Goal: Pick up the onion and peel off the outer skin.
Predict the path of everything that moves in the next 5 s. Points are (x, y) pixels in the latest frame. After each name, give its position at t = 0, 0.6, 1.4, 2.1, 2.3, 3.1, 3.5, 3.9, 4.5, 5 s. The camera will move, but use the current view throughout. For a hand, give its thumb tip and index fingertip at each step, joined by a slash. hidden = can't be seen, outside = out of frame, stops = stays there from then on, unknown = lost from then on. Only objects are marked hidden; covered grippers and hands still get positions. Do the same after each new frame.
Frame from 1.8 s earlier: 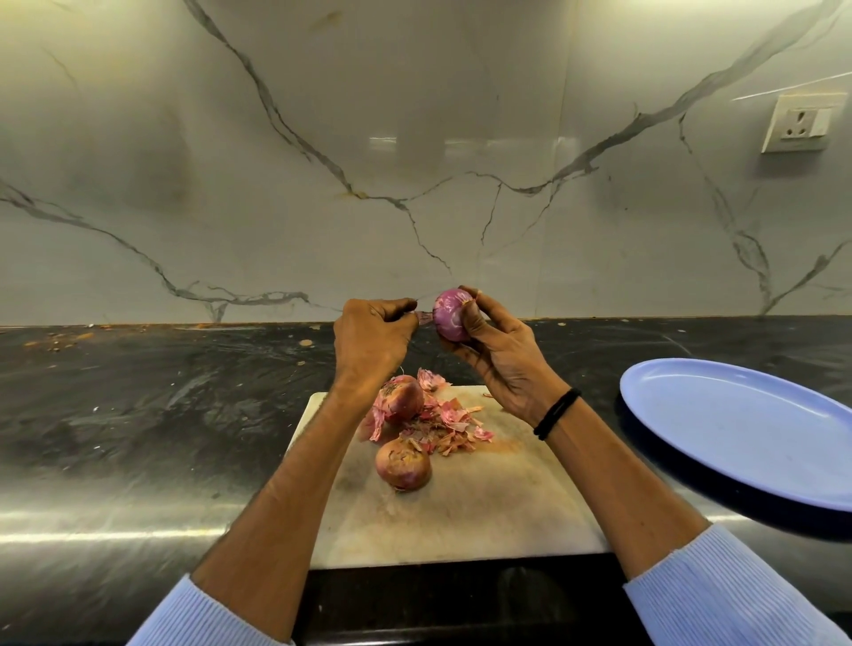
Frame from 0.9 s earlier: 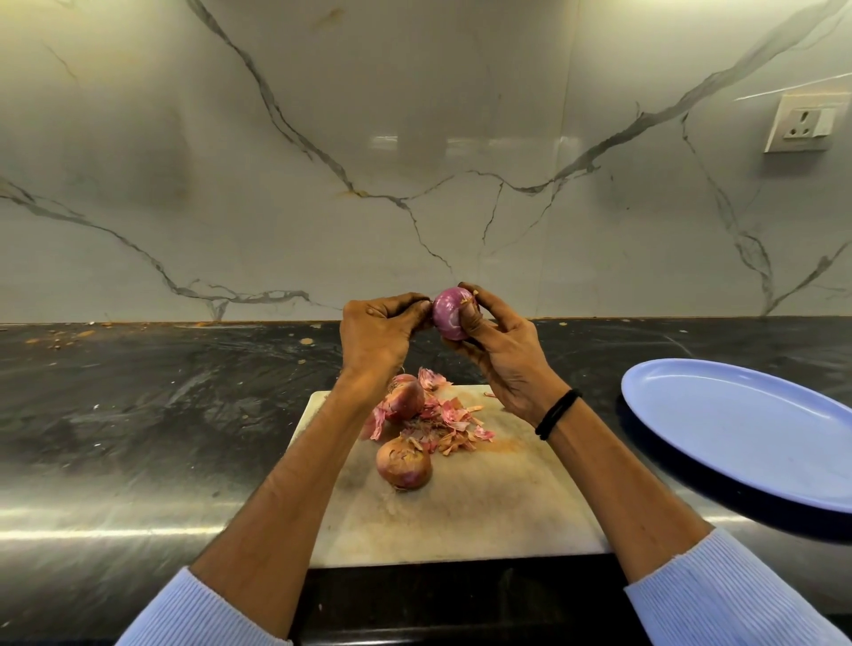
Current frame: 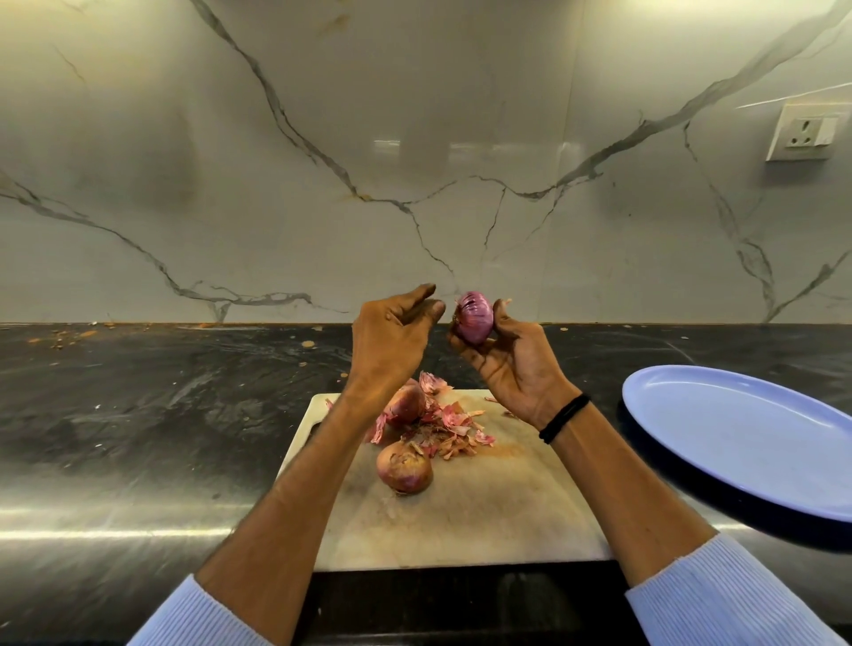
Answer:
peeled purple onion: (474, 317) (473, 320) (460, 322) (462, 319) (461, 320) (462, 314) (465, 317) (460, 321) (456, 327) (469, 316)
left hand: (440, 306)/(429, 284) (418, 321)/(418, 301) (447, 314)/(435, 304) (448, 320)/(437, 307) (449, 320)/(438, 310) (444, 313)/(430, 292) (446, 317)/(444, 308) (447, 323)/(442, 324) (450, 326)/(441, 322) (443, 319)/(439, 308)
right hand: (496, 304)/(466, 309) (492, 309)/(462, 313) (477, 312)/(457, 312) (474, 318)/(467, 296) (471, 320)/(465, 296) (475, 318)/(474, 300) (462, 337)/(468, 293) (449, 351)/(463, 299) (447, 361)/(458, 303) (455, 344)/(479, 299)

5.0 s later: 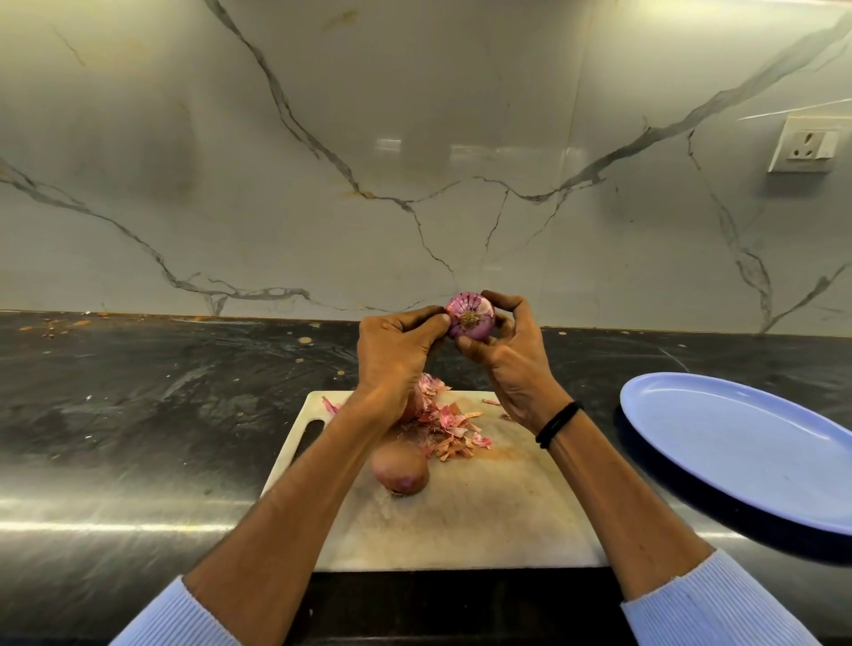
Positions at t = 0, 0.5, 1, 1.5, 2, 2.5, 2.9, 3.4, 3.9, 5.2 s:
peeled purple onion: (470, 317) (467, 319) (468, 325) (462, 330) (457, 328) (456, 322) (459, 318) (443, 309) (445, 313) (434, 304)
left hand: (444, 319)/(440, 307) (448, 320)/(441, 311) (448, 324)/(439, 315) (448, 326)/(446, 336) (445, 324)/(440, 323) (423, 311)/(432, 311) (434, 318)/(437, 290) (441, 326)/(448, 285) (444, 327)/(452, 283) (419, 306)/(433, 277)
right hand: (455, 345)/(480, 300) (449, 350)/(476, 300) (450, 354)/(477, 306) (444, 359)/(471, 313) (443, 359)/(467, 311) (454, 346)/(463, 305) (482, 322)/(464, 310) (450, 327)/(467, 300) (458, 331)/(467, 308) (490, 329)/(495, 287)

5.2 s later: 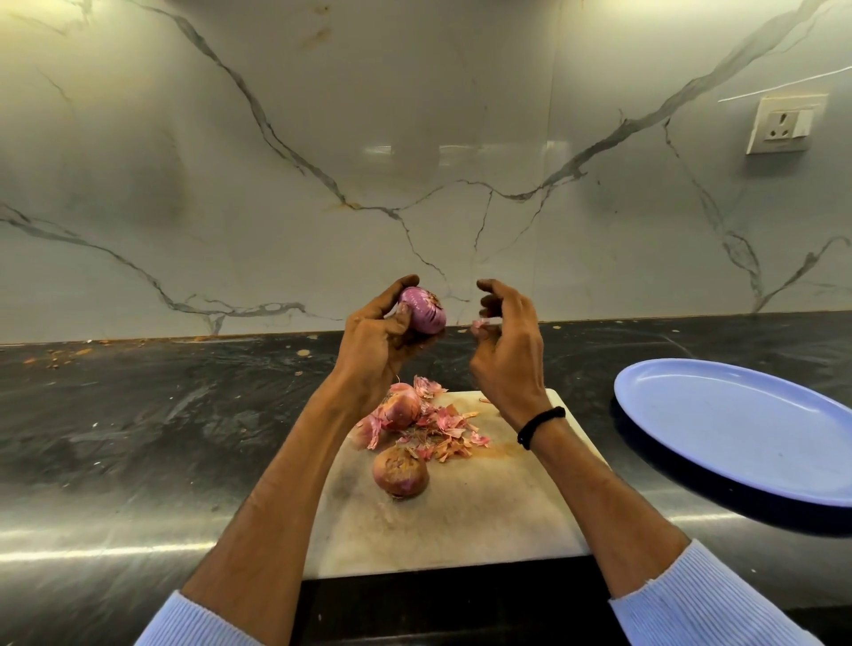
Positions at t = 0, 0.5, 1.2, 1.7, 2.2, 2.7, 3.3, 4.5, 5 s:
left hand: (408, 313)/(419, 283) (400, 307)/(421, 282) (412, 311)/(434, 286) (408, 304)/(430, 284) (408, 305)/(430, 285) (409, 307)/(432, 286) (387, 306)/(417, 283) (411, 321)/(422, 281) (412, 323)/(421, 280)
right hand: (479, 330)/(481, 289) (420, 344)/(446, 299) (441, 341)/(442, 310) (439, 337)/(438, 307) (437, 338)/(439, 322) (435, 337)/(443, 315) (445, 322)/(462, 322) (452, 315)/(459, 300) (446, 320)/(457, 301)

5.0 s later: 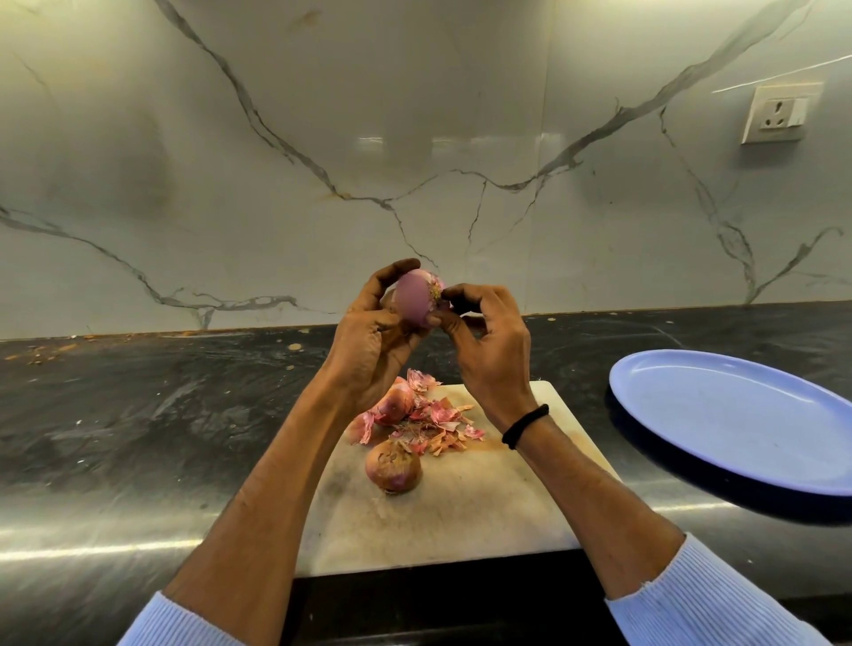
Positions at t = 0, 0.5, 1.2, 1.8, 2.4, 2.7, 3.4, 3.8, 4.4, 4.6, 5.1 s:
peeled purple onion: (418, 297) (427, 303) (429, 309) (426, 309) (424, 303) (423, 306) (432, 311) (426, 305) (419, 313) stops
left hand: (405, 315)/(413, 270) (418, 305)/(424, 270) (426, 312)/(426, 281) (427, 315)/(425, 281) (405, 302)/(415, 274) (410, 307)/(421, 276) (428, 323)/(433, 281) (423, 319)/(424, 279) (402, 306)/(426, 286) (402, 311)/(428, 289) (398, 302)/(428, 288)
right hand: (440, 312)/(451, 292) (454, 306)/(458, 294) (456, 311)/(448, 303) (457, 320)/(451, 316) (463, 300)/(471, 300) (462, 300)/(468, 277) (465, 309)/(459, 304) (448, 309)/(454, 282) (422, 329)/(435, 289) (425, 328)/(435, 291) (428, 326)/(442, 289)

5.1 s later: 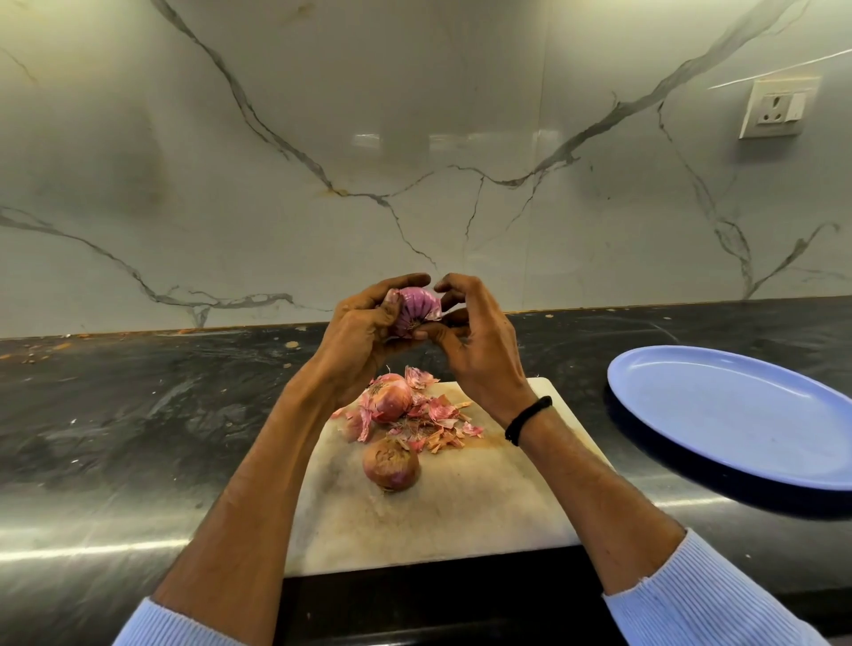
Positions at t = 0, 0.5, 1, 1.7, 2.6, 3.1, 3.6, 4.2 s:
peeled purple onion: (415, 310) (413, 309) (406, 310) (417, 304) (433, 299) (431, 303) (431, 313) (423, 323)
left hand: (395, 299)/(424, 284) (385, 292)/(417, 282) (375, 289)/(412, 280) (408, 300)/(403, 263) (357, 298)/(379, 310) (368, 285)/(382, 318) (414, 307)/(418, 272) (404, 305)/(404, 298)
right hand: (425, 323)/(439, 285) (448, 305)/(447, 298) (446, 301)/(450, 285) (447, 293)/(429, 304) (453, 300)/(454, 283) (448, 307)/(452, 282) (441, 314)/(445, 285) (437, 307)/(422, 304)

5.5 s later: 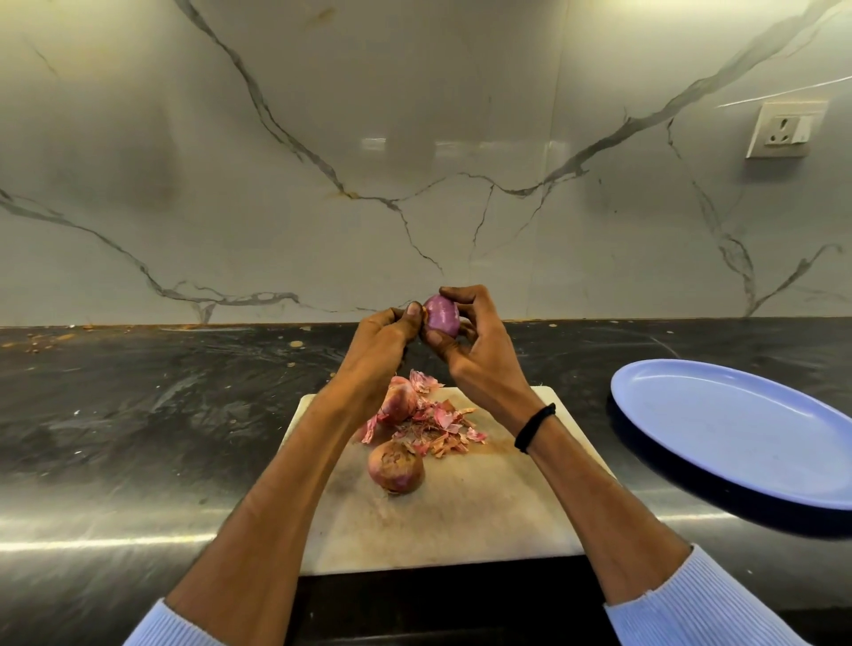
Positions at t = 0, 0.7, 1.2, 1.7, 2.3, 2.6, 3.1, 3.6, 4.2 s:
peeled purple onion: (441, 317) (453, 326) (461, 313) (457, 318) (453, 335) (448, 328) (449, 322) (457, 314) (446, 322)
left hand: (415, 303)/(431, 323) (406, 312)/(427, 325) (424, 310)/(427, 291) (432, 320)/(431, 299) (434, 333)/(424, 330) (426, 317)/(431, 317) (415, 314)/(415, 317) (413, 299)/(421, 308) (417, 320)/(417, 328)
right hand: (425, 338)/(441, 296) (455, 329)/(457, 299) (456, 327)/(466, 289) (448, 337)/(456, 298) (443, 353)/(449, 313) (446, 347)/(449, 308) (448, 332)/(458, 297) (458, 326)/(470, 290) (441, 349)/(451, 307)

